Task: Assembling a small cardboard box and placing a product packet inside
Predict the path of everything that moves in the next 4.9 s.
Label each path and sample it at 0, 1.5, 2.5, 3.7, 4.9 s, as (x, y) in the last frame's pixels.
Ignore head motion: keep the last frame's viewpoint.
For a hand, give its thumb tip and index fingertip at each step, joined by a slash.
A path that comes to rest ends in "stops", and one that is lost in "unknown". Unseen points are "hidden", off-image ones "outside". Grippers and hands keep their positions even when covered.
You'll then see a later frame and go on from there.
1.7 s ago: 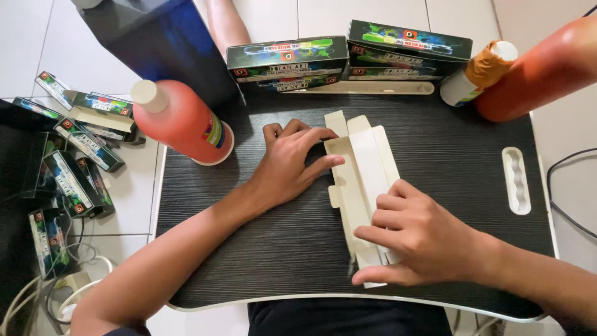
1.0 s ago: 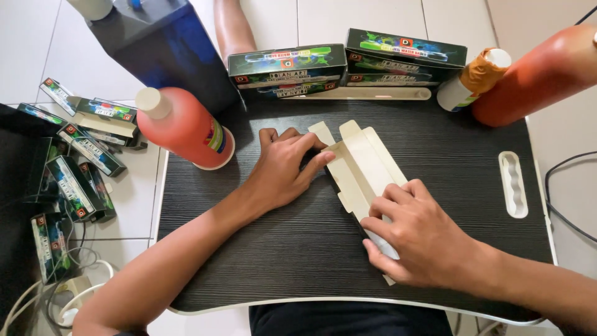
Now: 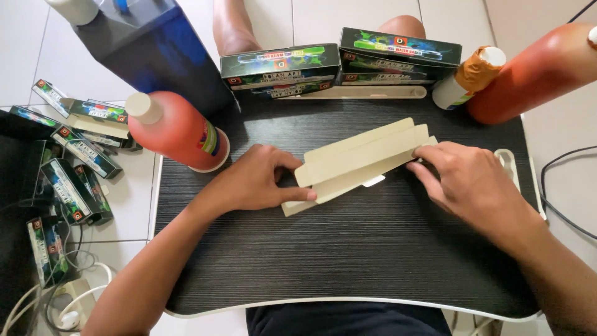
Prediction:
small printed cardboard box: (362, 162) (320, 219) (323, 220) (325, 224) (331, 220)
left hand: (312, 197)/(294, 190) (325, 193)/(324, 146) (328, 199)/(326, 156) (336, 209)/(335, 138) (335, 196)/(347, 153)
right hand: (416, 166)/(421, 154) (360, 177)/(357, 171) (360, 175)/(354, 153) (353, 174)/(348, 162) (359, 163)/(352, 149)

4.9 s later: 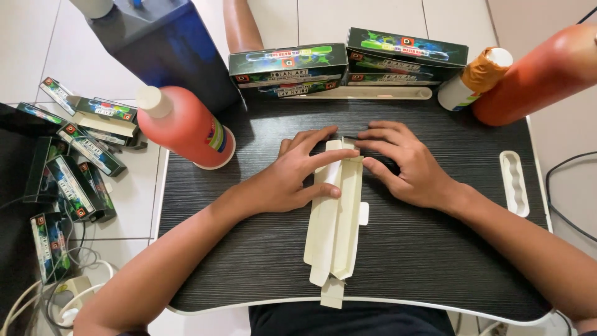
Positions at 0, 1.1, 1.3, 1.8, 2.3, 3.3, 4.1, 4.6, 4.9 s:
small printed cardboard box: (336, 217) (340, 216) (343, 216) (378, 147) (386, 136) (372, 138) (369, 137) (364, 143) (362, 148)
left hand: (341, 192)/(354, 149) (345, 191)/(353, 153) (347, 191)/(354, 150) (318, 150)/(314, 129) (301, 189)/(322, 117) (314, 156)/(307, 101) (317, 150)/(307, 108) (309, 153)/(308, 114) (307, 157)/(312, 114)
right hand: (365, 160)/(358, 146) (374, 159)/(381, 157) (383, 164)/(385, 159) (440, 140)/(446, 97) (445, 136)/(454, 108) (429, 144)/(450, 117) (418, 147)/(414, 140) (416, 155)/(411, 146) (413, 156)/(411, 148)

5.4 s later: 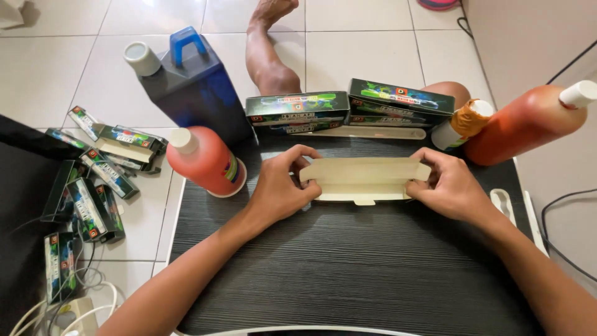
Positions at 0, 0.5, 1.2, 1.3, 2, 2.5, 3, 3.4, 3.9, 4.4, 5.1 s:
left hand: (312, 185)/(319, 162) (316, 183)/(316, 167) (318, 183)/(317, 159) (318, 183)/(317, 160) (311, 190)/(321, 173) (309, 192)/(319, 176) (311, 195)/(319, 181) (311, 198)/(320, 182) (311, 198)/(329, 180) (316, 199)/(331, 186) (316, 202)/(325, 194)
right hand: (413, 188)/(409, 177) (412, 188)/(411, 176) (413, 183)/(414, 134) (410, 184)/(404, 150) (429, 186)/(409, 166) (420, 192)/(406, 168) (414, 190)/(408, 173) (411, 194)/(400, 176) (413, 194)/(398, 178) (412, 194)/(398, 180) (394, 205)/(391, 182)

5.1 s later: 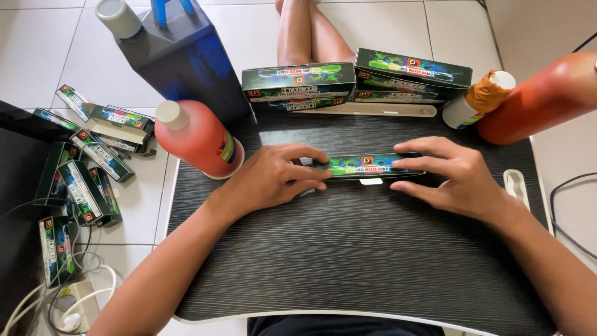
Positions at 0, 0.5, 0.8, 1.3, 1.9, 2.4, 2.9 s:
left hand: (318, 186)/(328, 177) (321, 182)/(329, 180) (321, 181)/(331, 179) (313, 181)/(326, 176) (310, 178)/(321, 179) (312, 179)/(324, 175) (319, 186)/(324, 165)
right hand: (400, 189)/(397, 164) (382, 170)/(389, 164) (379, 172)/(366, 173) (396, 180)/(385, 166) (399, 180)/(377, 166) (425, 189)/(374, 166) (421, 188)/(377, 167)

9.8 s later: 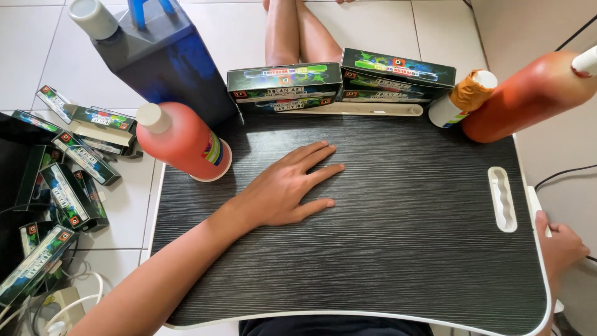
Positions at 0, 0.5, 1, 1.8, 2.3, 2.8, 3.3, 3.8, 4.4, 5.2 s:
flat printed cardboard box blank: hidden hidden (476, 231) (349, 172) stops
left hand: (334, 202)/(341, 167) (333, 203)/(341, 168) (324, 182)/(336, 156) (335, 235)/(336, 205) (338, 218)/(330, 208) (340, 214)/(332, 206) (340, 215)/(331, 207) (328, 223)/(323, 208) (310, 225)/(322, 201) (305, 229)/(311, 206)

